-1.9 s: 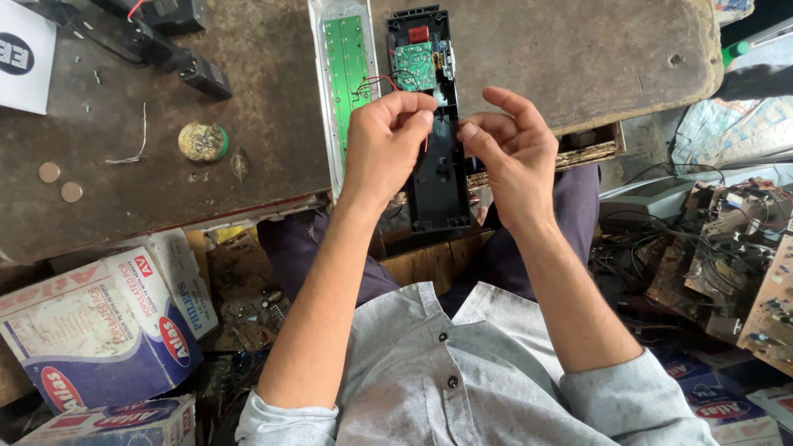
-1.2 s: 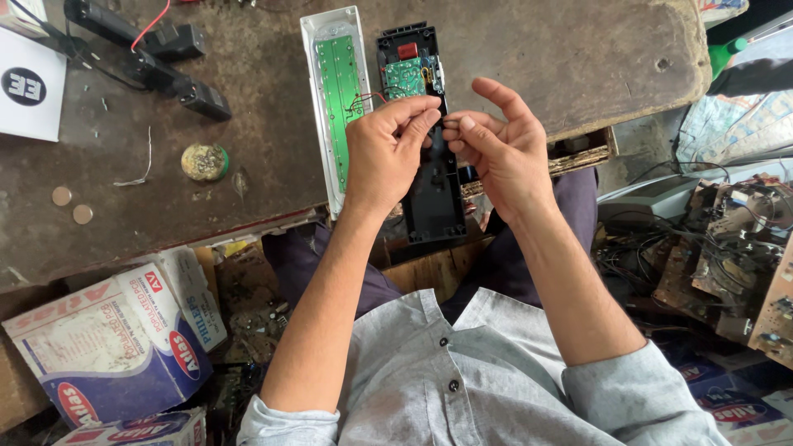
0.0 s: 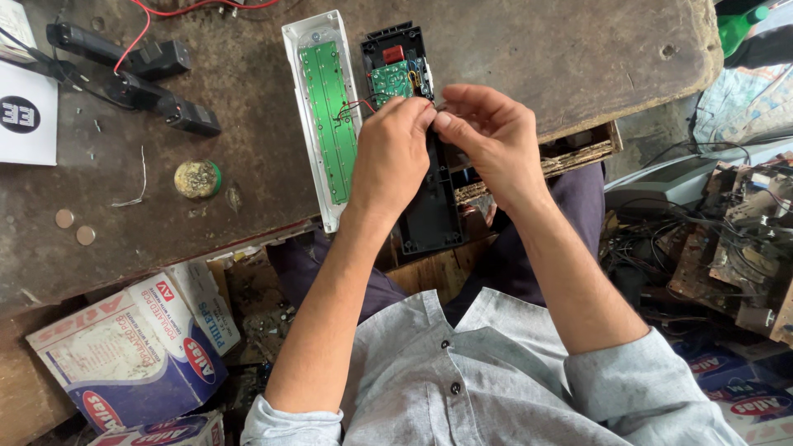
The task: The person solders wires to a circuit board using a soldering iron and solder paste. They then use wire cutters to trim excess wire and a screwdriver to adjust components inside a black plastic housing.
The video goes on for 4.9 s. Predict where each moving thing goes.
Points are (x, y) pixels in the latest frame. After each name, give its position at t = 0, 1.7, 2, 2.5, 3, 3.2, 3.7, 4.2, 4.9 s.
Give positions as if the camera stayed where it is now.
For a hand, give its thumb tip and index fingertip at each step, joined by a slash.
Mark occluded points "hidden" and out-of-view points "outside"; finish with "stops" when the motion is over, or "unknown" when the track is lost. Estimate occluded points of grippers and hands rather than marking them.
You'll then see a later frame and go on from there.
red and yellow wire cutters: hidden (496, 248) (503, 251) (514, 257) (527, 262) (532, 264) (649, 178) (614, 135) (577, 215)
wooden drawer full of parts: (520, 161) (486, 242) (480, 246) stops
thin black wire: (436, 109) hidden hidden hidden hidden hidden (411, 74) (419, 77) (422, 75)
left hand: (429, 111)/(429, 105) (399, 102)/(406, 119) (413, 94)/(418, 103) (425, 164)/(423, 159) (415, 146)/(414, 142) (409, 125)/(405, 121) (415, 84)/(418, 84) (415, 78)/(405, 68) (417, 84)/(425, 80)
right hand: (444, 116)/(447, 92) (511, 319)/(511, 297) (469, 291)/(451, 253) (480, 278)/(465, 247) (492, 286)/(482, 257) (546, 268)/(546, 254) (682, 180)/(657, 141) (667, 151)/(601, 97) (588, 246)/(532, 169)

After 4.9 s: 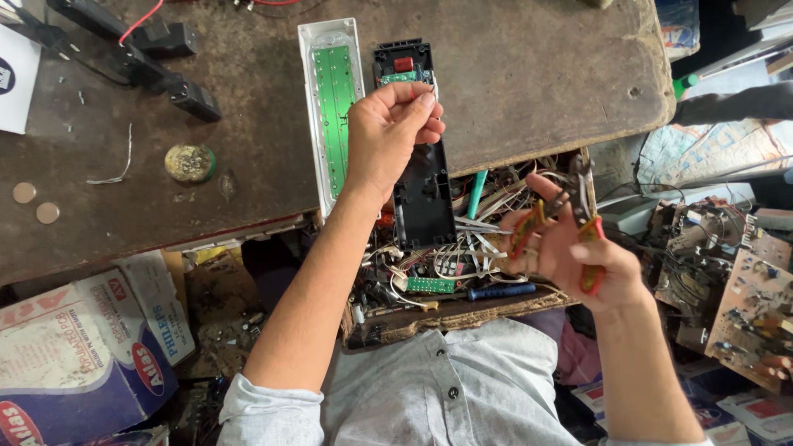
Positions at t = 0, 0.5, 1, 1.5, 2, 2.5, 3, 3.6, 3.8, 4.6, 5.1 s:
red and yellow wire cutters: (567, 223) (543, 194) (482, 124) (480, 127) (479, 135) (480, 143) (481, 156) (508, 136) (488, 139) (479, 135) (482, 155)
thin black wire: (432, 89) (437, 92) (441, 95) (442, 99) (443, 103) (443, 103) (444, 107) (445, 98) (446, 100) (445, 107) (449, 113)
left hand: (428, 97)/(434, 95) (429, 90)/(436, 91) (437, 100)/(445, 93) (444, 108)/(449, 105) (448, 107)/(451, 113) (445, 111)/(447, 112) (445, 113)/(447, 118) (442, 103)/(446, 104) (443, 104)/(448, 107) (449, 113)/(448, 114) (446, 115)/(450, 115)
right hand: (580, 249)/(526, 181) (522, 228)/(540, 148) (480, 168)/(513, 78) (476, 171)/(507, 82) (479, 171)/(494, 110) (477, 173)/(488, 128) (484, 166)/(453, 168) (503, 178)/(537, 102) (489, 180)/(512, 112) (482, 177)/(503, 95) (489, 165)/(456, 175)

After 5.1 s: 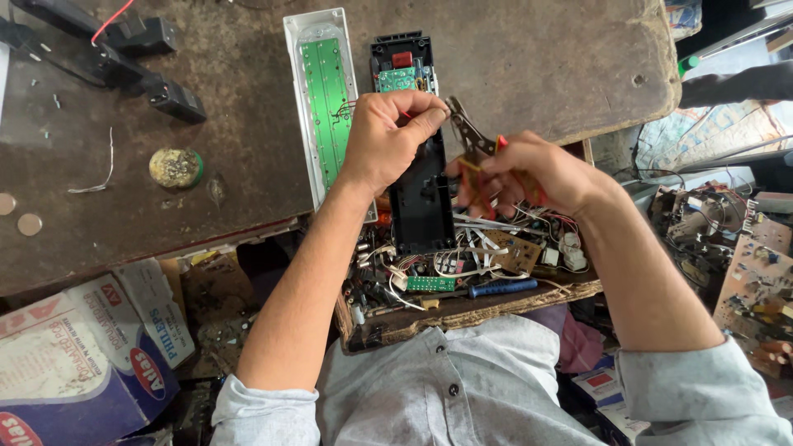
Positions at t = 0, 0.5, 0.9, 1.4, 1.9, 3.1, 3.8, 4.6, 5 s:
red and yellow wire cutters: (481, 151) (573, 145) (554, 170) (482, 122) (478, 126) (530, 90) (535, 102) (546, 87) (561, 92)
thin black wire: (446, 108) hidden hidden hidden hidden hidden hidden (459, 128) (461, 132)
left hand: (443, 110)/(447, 111) (429, 101)/(423, 63) (433, 96)/(439, 97) (430, 101)/(440, 105) (432, 101)/(442, 107) (430, 88)/(441, 94) (442, 104)/(449, 104) (455, 125)/(455, 120) (452, 130)/(453, 125)
right hand: (488, 163)/(454, 172) (562, 184)/(612, 102) (551, 206)/(585, 132) (485, 158)/(502, 83) (480, 160)/(491, 95) (527, 128)/(532, 117) (509, 168)/(569, 78) (531, 116)/(570, 77) (473, 145)/(515, 134)

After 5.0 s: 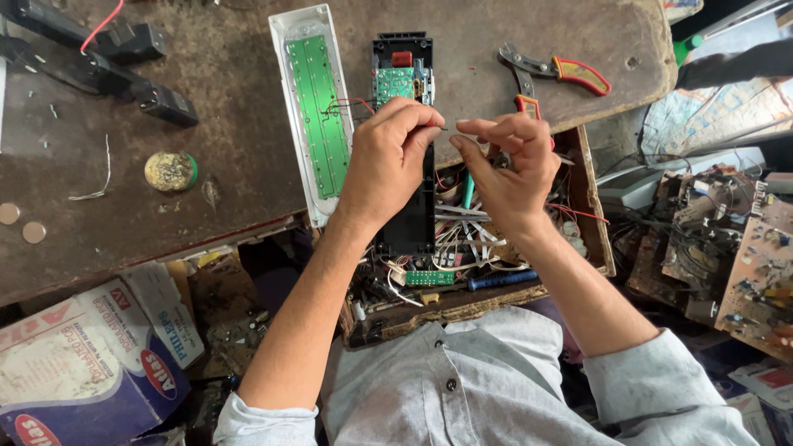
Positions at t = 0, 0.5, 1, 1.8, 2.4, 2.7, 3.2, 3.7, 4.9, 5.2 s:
right hand: (458, 140)/(500, 127) (463, 130)/(483, 116) (454, 142)/(470, 140) (455, 141)/(464, 146) (455, 142)/(484, 148) (460, 131)/(483, 115) (452, 142)/(468, 150) (469, 135)/(507, 135) (459, 132)/(493, 132) (475, 119)/(508, 114)

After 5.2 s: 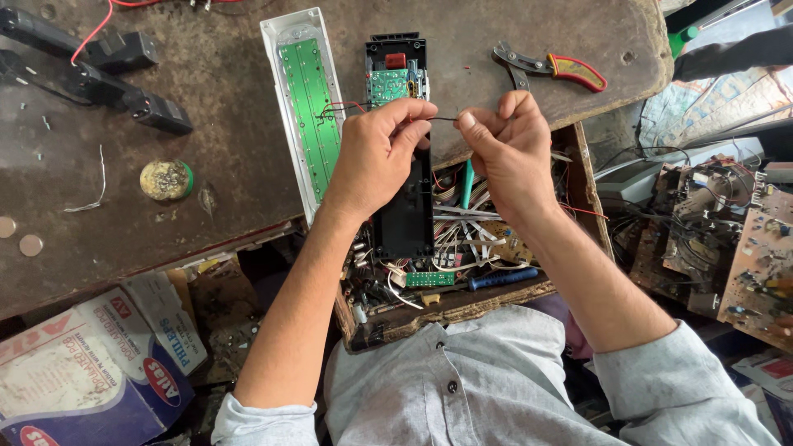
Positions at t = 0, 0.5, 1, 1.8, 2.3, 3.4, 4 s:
thin black wire: (442, 119) (444, 125) (446, 132) (444, 128) (439, 127) hidden (434, 147)
left hand: (429, 122)/(434, 110) (441, 123)/(438, 118) (441, 130)/(439, 125) (438, 132)/(437, 109) (433, 114)/(431, 116) (436, 129)/(432, 128) (438, 126)/(435, 124)
right hand: (470, 118)/(503, 112) (480, 111)/(502, 122) (452, 138)/(476, 151) (457, 127)/(499, 125) (469, 142)/(497, 137) (458, 142)/(482, 142) (480, 108)/(508, 108)

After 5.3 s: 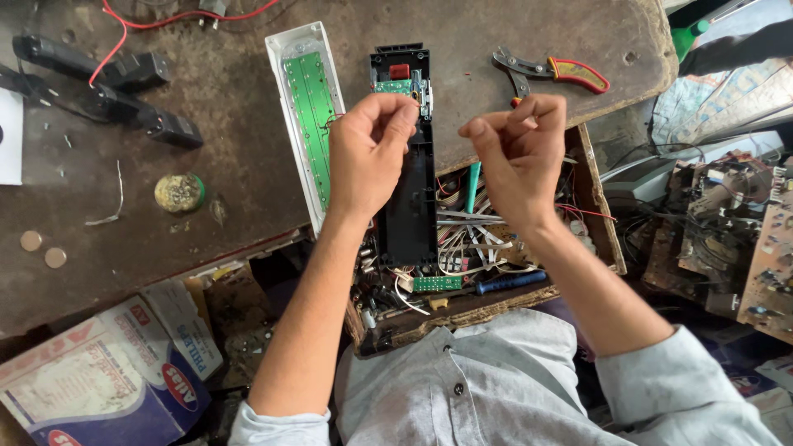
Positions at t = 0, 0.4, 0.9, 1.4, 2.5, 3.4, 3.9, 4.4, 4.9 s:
red and yellow wire cutters: (539, 77) (539, 77) (539, 77) (531, 84) (476, 124) (455, 139) (457, 151) (529, 80) (543, 80)
thin red wire: (415, 102) (422, 103) (428, 115) (413, 103) (412, 105) (413, 106) (416, 112) (437, 125) (447, 140)
left hand: (418, 106)/(419, 108) (421, 107)/(419, 107) (427, 120)/(424, 117) (410, 106)/(417, 113) (410, 105)/(418, 110) (412, 112)/(421, 109) (412, 117)/(419, 119) (435, 131)/(434, 123) (436, 141)/(443, 132)
right hand: (477, 120)/(515, 113) (450, 129)/(493, 108) (493, 90)/(521, 70) (506, 166)/(551, 56) (483, 163)/(483, 95) (462, 168)/(451, 113) (473, 173)/(433, 154) (502, 107)/(549, 38) (457, 146)/(469, 143)

